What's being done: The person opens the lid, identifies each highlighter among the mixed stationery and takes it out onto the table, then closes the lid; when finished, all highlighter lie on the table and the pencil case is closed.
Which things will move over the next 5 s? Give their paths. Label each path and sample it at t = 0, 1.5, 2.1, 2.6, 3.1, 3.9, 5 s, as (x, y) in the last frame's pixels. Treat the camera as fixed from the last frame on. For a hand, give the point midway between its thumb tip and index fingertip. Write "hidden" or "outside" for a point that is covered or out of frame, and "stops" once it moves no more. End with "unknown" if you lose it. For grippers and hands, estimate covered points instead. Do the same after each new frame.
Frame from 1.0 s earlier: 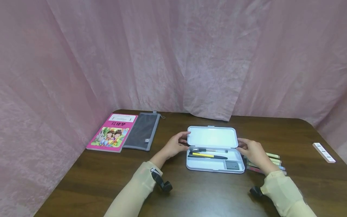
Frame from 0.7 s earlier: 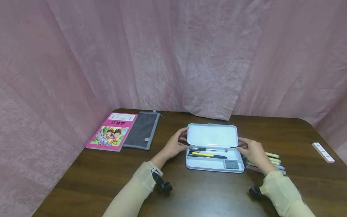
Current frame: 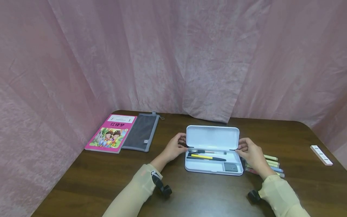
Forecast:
pale blue hinged pencil case: (213, 151) (214, 155) (213, 157) stops
left hand: (186, 142) (187, 145) (188, 145) (189, 148) (194, 146) (196, 154) (196, 157)
right hand: (235, 147) (235, 135) (236, 141) (236, 143) (235, 149) (230, 155) (228, 160)

